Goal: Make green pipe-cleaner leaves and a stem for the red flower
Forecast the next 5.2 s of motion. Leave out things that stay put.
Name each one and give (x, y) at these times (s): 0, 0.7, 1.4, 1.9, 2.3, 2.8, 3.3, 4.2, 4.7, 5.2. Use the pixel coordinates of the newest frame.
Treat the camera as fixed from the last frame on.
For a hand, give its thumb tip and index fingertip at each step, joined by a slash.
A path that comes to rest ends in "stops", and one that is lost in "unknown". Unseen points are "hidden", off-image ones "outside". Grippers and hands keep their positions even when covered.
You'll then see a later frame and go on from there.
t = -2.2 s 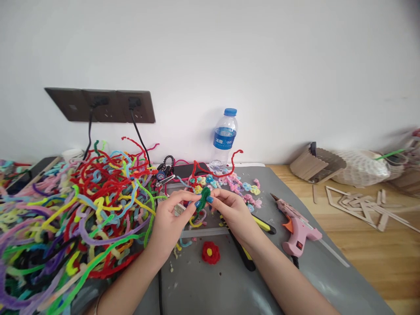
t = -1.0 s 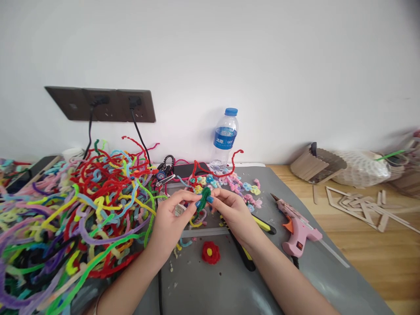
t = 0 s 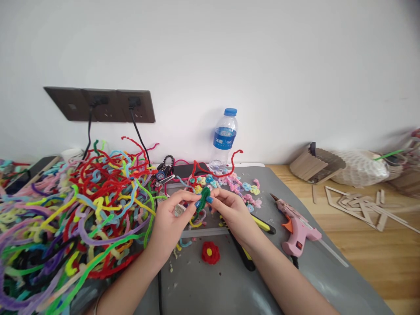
left hand: (194, 202)/(202, 200) (194, 203)/(201, 200) (194, 203)/(201, 200) (194, 203)/(202, 200) (194, 203)/(202, 200) (195, 202)/(201, 201) (195, 203)/(201, 201) (198, 206)/(200, 197) stops

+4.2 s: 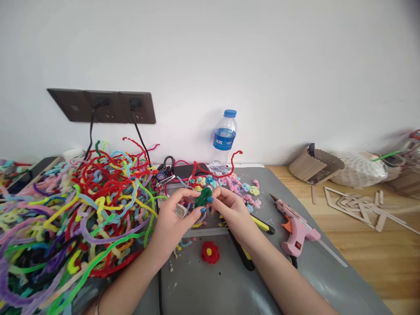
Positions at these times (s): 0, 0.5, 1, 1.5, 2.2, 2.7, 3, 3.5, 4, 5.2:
pink hot glue gun: (296, 225) (296, 225) (296, 225) (296, 225) (296, 227) (303, 225) (324, 221) (302, 243) (256, 242) (253, 239)
left hand: (198, 206)/(200, 197) (189, 200)/(195, 195) (195, 202)/(197, 197) (198, 203)/(200, 201) (199, 205)/(198, 201) (199, 205)/(196, 202) (201, 206)/(199, 203) (199, 206)/(200, 204) stops
right hand: (205, 198)/(212, 204) (205, 196)/(212, 207) (209, 198)/(207, 198) (205, 200)/(206, 204) (297, 232)/(293, 229) (302, 236)/(297, 238) (313, 253)/(337, 254) (292, 262)/(292, 292) (255, 262)/(234, 264) (250, 258)/(243, 280)

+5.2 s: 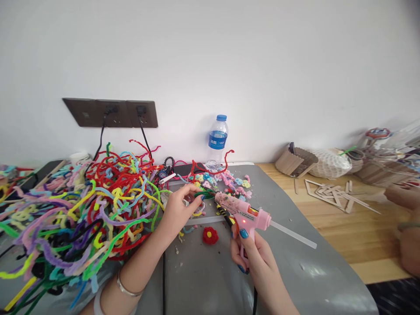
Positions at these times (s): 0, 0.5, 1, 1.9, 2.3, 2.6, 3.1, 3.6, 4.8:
pink hot glue gun: (243, 215) (244, 214) (256, 220) (287, 215) stops
left hand: (199, 197)/(201, 195) (199, 195)/(200, 194) (198, 194)/(199, 193) (197, 193)/(197, 190) (199, 194)/(199, 191) (197, 195)/(199, 190) (196, 190)/(194, 188) (198, 190)/(196, 189) (200, 191)/(200, 191)
right hand: (242, 226)/(238, 249) (240, 228)/(230, 233) (254, 234)/(239, 244) (287, 223)/(275, 225) (280, 243)/(287, 269) (233, 190)/(236, 196) (209, 184)/(211, 189) (207, 192)/(208, 195) (208, 197)/(209, 197)

